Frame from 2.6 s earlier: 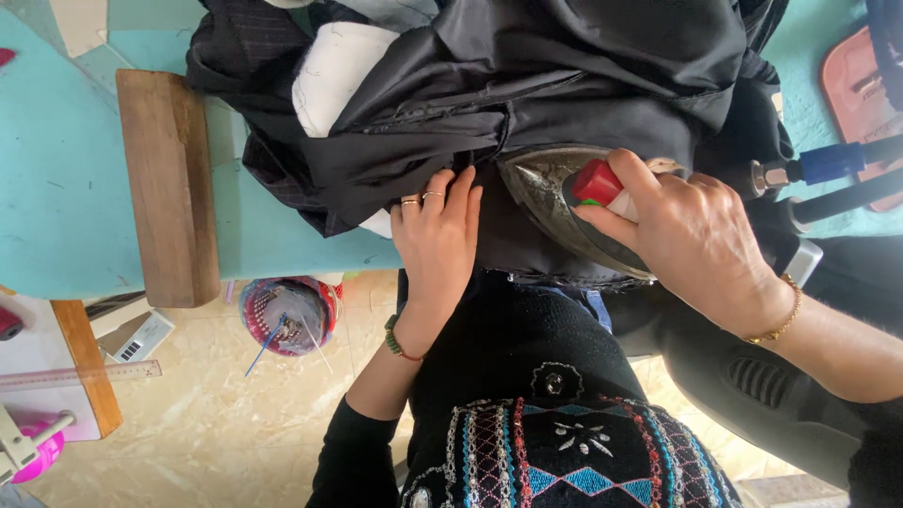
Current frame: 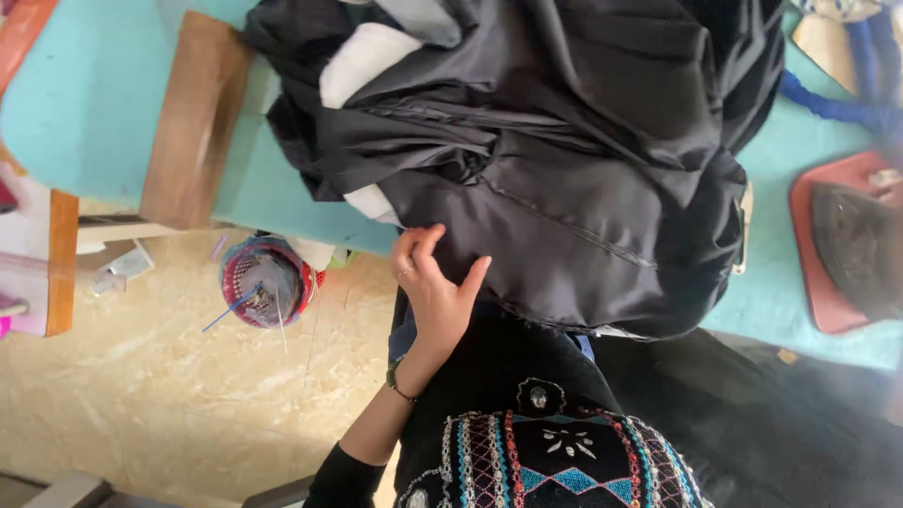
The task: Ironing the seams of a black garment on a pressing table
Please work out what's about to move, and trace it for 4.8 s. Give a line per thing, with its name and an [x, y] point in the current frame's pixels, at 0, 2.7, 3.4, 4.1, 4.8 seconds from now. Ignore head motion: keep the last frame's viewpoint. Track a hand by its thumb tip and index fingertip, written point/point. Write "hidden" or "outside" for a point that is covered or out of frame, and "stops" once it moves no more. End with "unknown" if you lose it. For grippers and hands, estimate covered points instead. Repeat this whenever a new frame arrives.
black lined pinstripe jacket: [522, 148] [430, 64] [403, 47] [431, 53] [435, 61]
left hand: [488, 260]/[443, 231] [405, 146]/[415, 135] [340, 164]/[359, 143] [371, 158]/[395, 173] [372, 156]/[385, 182]
right hand: [778, 164]/[782, 133] [573, 192]/[578, 160] [685, 5]/[652, 26] [872, 2]/[840, 12] [870, 32]/[853, 41]

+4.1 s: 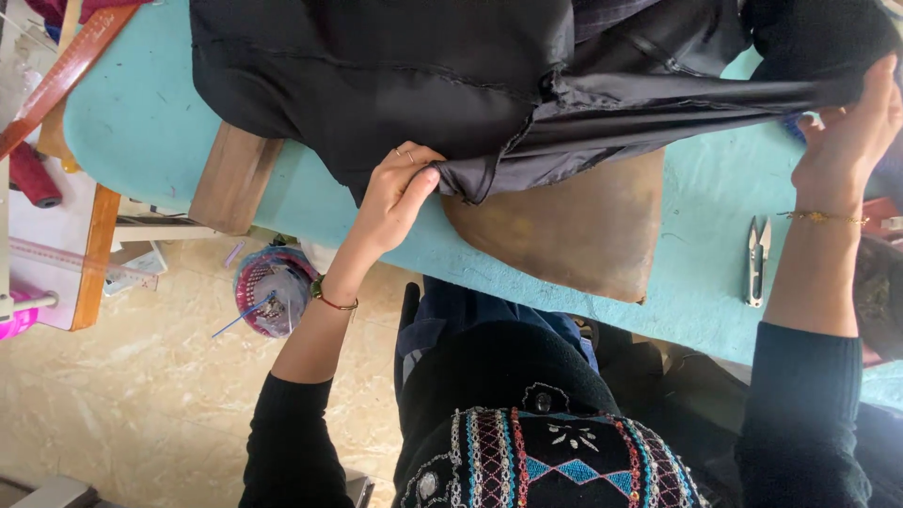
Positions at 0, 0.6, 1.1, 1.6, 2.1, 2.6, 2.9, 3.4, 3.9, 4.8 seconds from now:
black lined pinstripe jacket: [487, 78] [490, 86] [507, 98] [499, 109] [465, 137] [488, 127] [497, 126] [492, 138] [503, 147] [519, 138]
left hand: [432, 166]/[447, 182] [432, 165]/[437, 190] [445, 185]/[436, 203] [434, 201]/[424, 204] [449, 277]/[431, 269] [543, 218]/[543, 158] [549, 221]/[548, 163] [594, 286]/[632, 240] [581, 254]/[581, 238] [606, 259]/[616, 229]
right hand: [887, 59]/[856, 65] [884, 84]/[868, 91] unknown

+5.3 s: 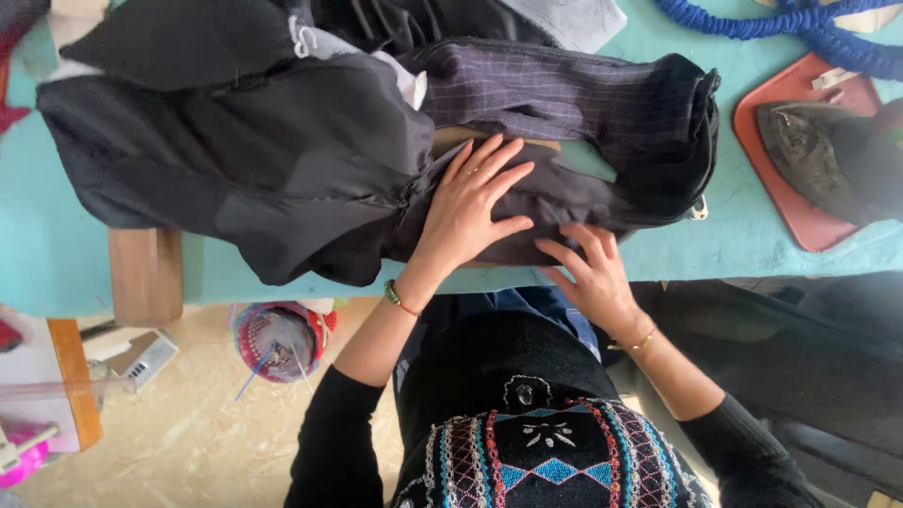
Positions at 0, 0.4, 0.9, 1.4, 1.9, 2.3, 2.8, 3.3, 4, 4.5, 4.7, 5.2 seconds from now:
steam iron with red-capped handle: [840, 159] [840, 159] [840, 159] [840, 159] [840, 159] [840, 159] [840, 159] [840, 159] [840, 159] [840, 159] [855, 156] [815, 220]
left hand: [535, 225]/[532, 165] [542, 236]/[543, 182] [519, 240]/[513, 170] [546, 243]/[546, 209] [674, 290]/[666, 279] [676, 297]/[678, 277] [545, 256]/[550, 224] [563, 265]/[559, 226] [570, 251]/[541, 203] [564, 253]/[556, 211] [566, 254]/[557, 210] [562, 263]/[554, 218]
right hand: [546, 264]/[545, 241] [597, 279]/[597, 263] [598, 235]/[606, 188] [703, 173]/[679, 150] [729, 141]/[721, 129] [610, 168]/[615, 158] [580, 211]/[584, 186] [556, 172]/[566, 173] [565, 178]/[571, 171] [759, 169]/[840, 139] [864, 142]/outside [862, 194]/[849, 198]

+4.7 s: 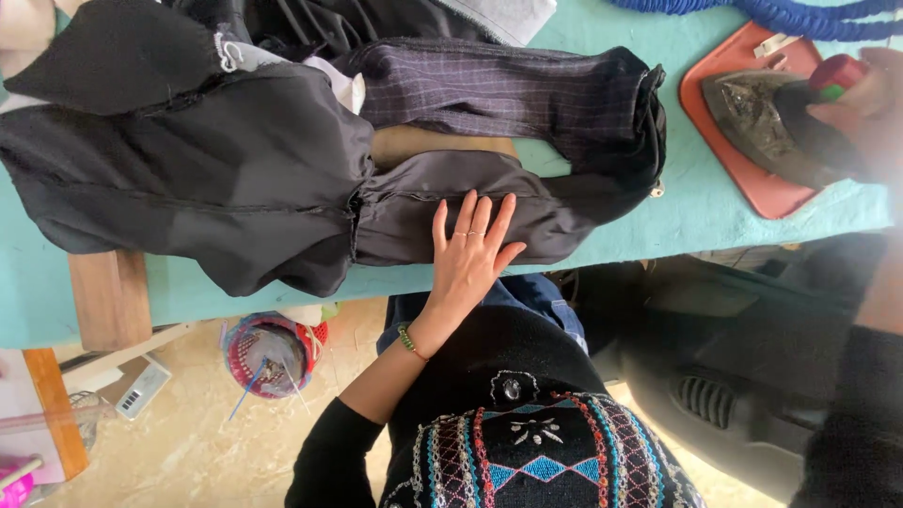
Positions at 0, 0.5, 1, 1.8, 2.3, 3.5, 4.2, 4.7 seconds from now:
steam iron with red-capped handle: [804, 123] [768, 192] [597, 235] [520, 239] [523, 240] [420, 239] [374, 229] [390, 225]
black lined pinstripe jacket: [325, 145] [325, 145] [325, 145] [316, 163] [311, 159] [303, 166] [282, 163] [282, 163]
left hand: [525, 243]/[510, 199] [522, 252]/[508, 207] [516, 254]/[498, 207] [363, 219]/[362, 170] [363, 220]/[353, 164] [313, 201]/[304, 163] [252, 183]/[263, 168] [250, 180]/[265, 166]
right hand: [807, 108]/[846, 67] [812, 159]/[801, 165] [596, 241]/[626, 207] [544, 250]/[572, 211] [542, 256]/[576, 223] [449, 234]/[478, 190] [409, 235]/[444, 204] [425, 231]/[460, 202]

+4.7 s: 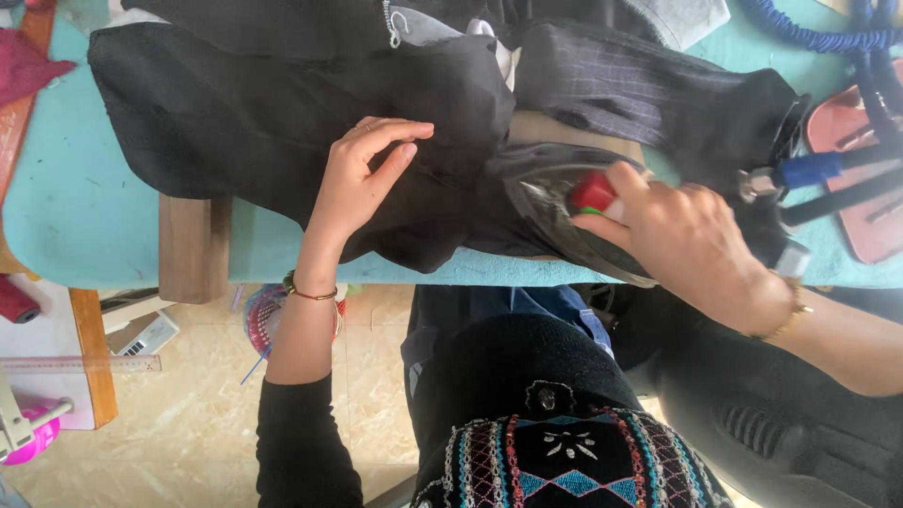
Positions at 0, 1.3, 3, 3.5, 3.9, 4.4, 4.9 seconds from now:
steam iron with red-capped handle: [614, 214] [819, 266] [751, 278] [862, 224] outside stops
black lined pinstripe jacket: [444, 127] [451, 135] [454, 134] [476, 124] [459, 121] [405, 112] [417, 116]
left hand: [413, 144]/[430, 131] [531, 246]/[515, 205] [452, 251]/[452, 231] [587, 192]/[588, 164] [571, 154]/[561, 122] [357, 158]/[333, 122] [462, 182]/[455, 151]
right hand: [574, 224]/[627, 199] [845, 222]/[843, 228] [740, 243]/[754, 226] unknown

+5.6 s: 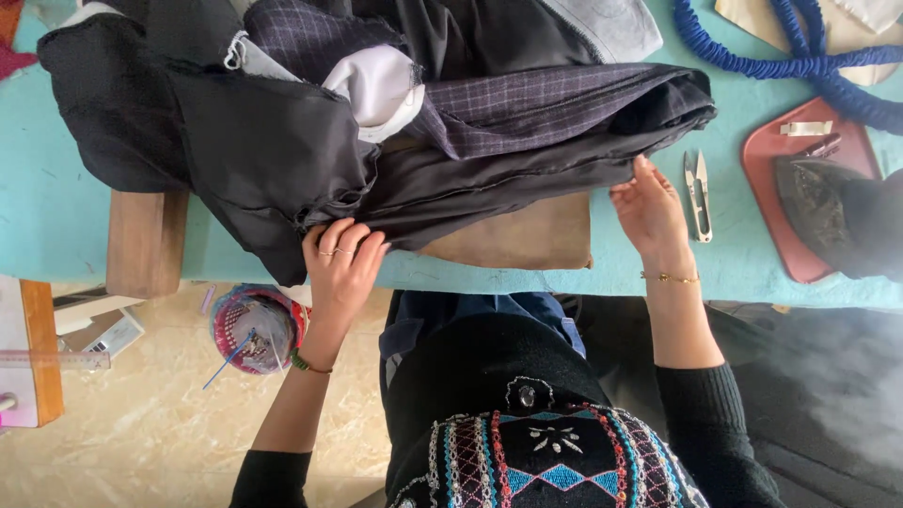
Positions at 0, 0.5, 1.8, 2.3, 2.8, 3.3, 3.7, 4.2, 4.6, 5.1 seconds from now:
black lined pinstripe jacket: [360, 120] [356, 141] [352, 150] [360, 133] [357, 149] [360, 136] [357, 135] [361, 131] [353, 131] [360, 126]
left hand: [390, 241]/[381, 234] [392, 289]/[383, 266] [361, 241]/[344, 232] [315, 240]/[327, 237] [421, 299]/[425, 285] [393, 176]/[379, 159] [454, 226]/[452, 211] [487, 290]/[479, 257] [476, 227]/[471, 172] [477, 273]/[465, 197]
right hand: [641, 161]/[640, 171] [700, 159]/[693, 171] [662, 172]/[667, 158] [643, 132]/[636, 126] [610, 232]/[614, 214] [552, 144]/[576, 131] [648, 153]/[646, 147] [594, 259]/[597, 256] [631, 179]/[659, 177] [649, 213]/[676, 206]

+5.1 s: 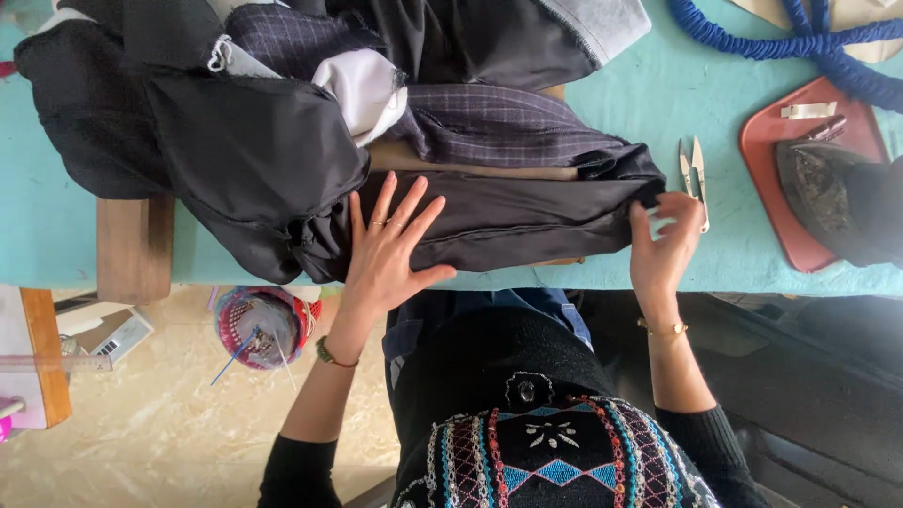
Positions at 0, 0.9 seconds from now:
left hand: [461, 275]/[445, 199] [567, 241]/[574, 215]
right hand: [637, 207]/[664, 200] [561, 287]/[568, 248]

